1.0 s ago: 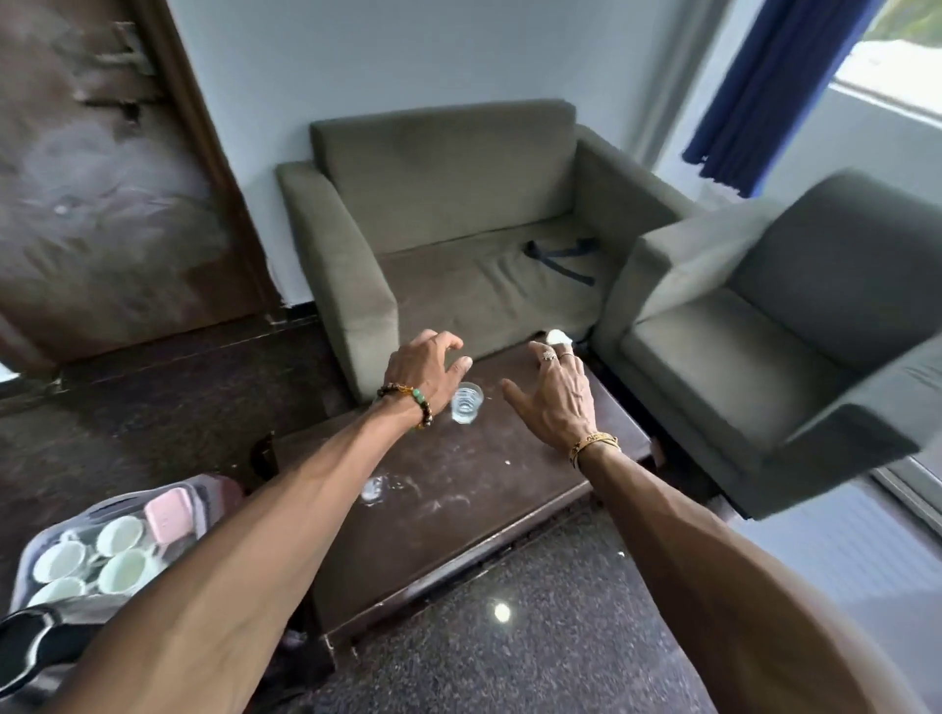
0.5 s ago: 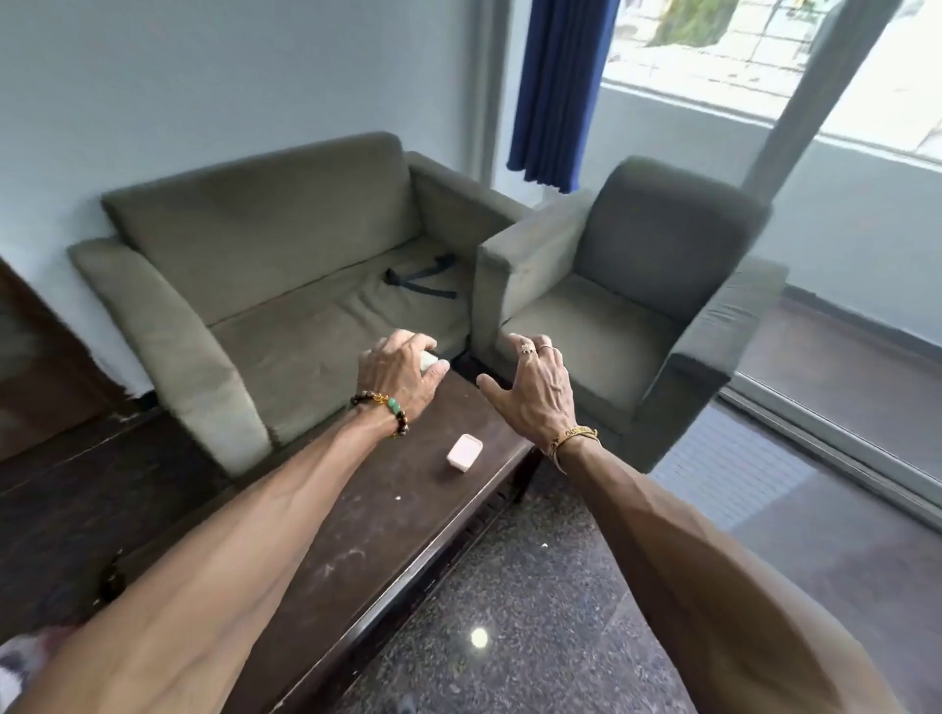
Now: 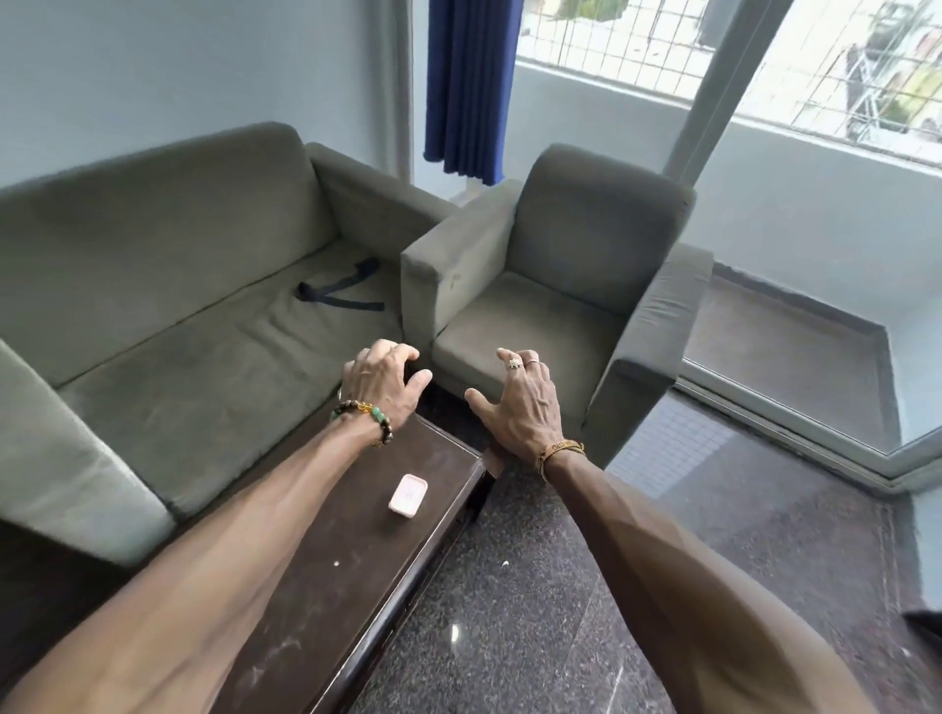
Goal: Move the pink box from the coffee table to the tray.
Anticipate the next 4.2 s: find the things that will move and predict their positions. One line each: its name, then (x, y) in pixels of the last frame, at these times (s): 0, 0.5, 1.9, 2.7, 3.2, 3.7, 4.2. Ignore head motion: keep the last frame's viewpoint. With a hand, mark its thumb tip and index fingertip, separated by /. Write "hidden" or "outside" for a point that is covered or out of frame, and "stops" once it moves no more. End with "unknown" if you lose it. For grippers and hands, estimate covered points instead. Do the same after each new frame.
small pink box: (408, 495) (408, 495) (411, 489) (379, 446) (239, 423) outside outside
left hand: (426, 372)/(415, 357) (448, 372)/(437, 364) (399, 485)/(390, 480) (360, 449)/(364, 449) (217, 438)/(206, 428) outside outside
right hand: (470, 389)/(503, 351) (483, 377)/(507, 350) (418, 487)/(433, 468) (389, 434)/(388, 426) (264, 409)/(248, 391) (4, 700)/outside outside

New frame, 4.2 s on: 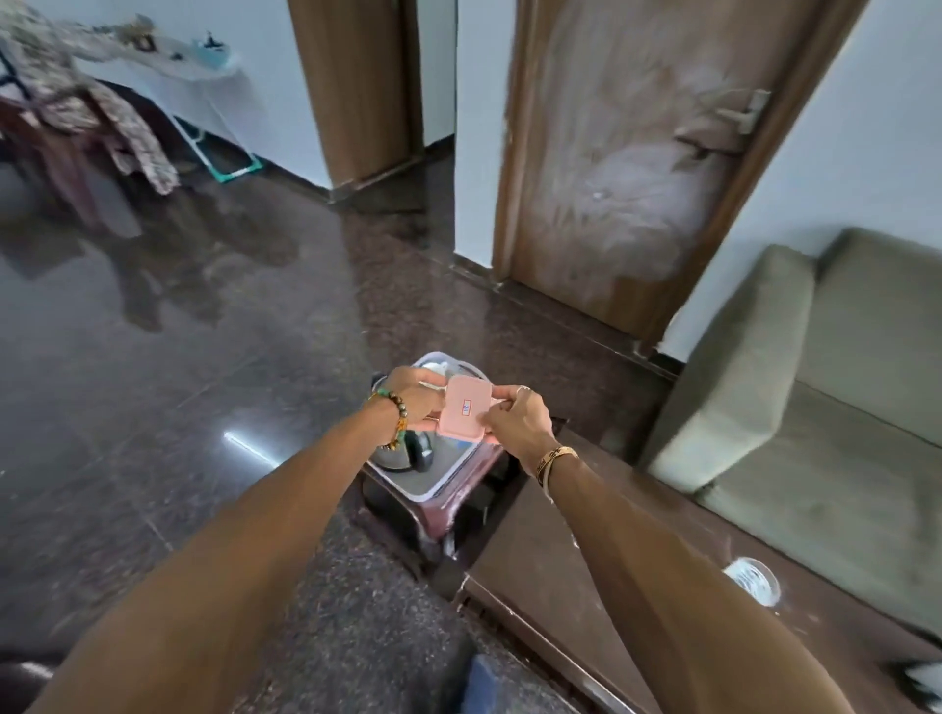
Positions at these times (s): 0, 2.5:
left hand: (444, 408)/(451, 390) (465, 416)/(463, 412)
right hand: (483, 422)/(487, 398) (464, 423)/(471, 421)

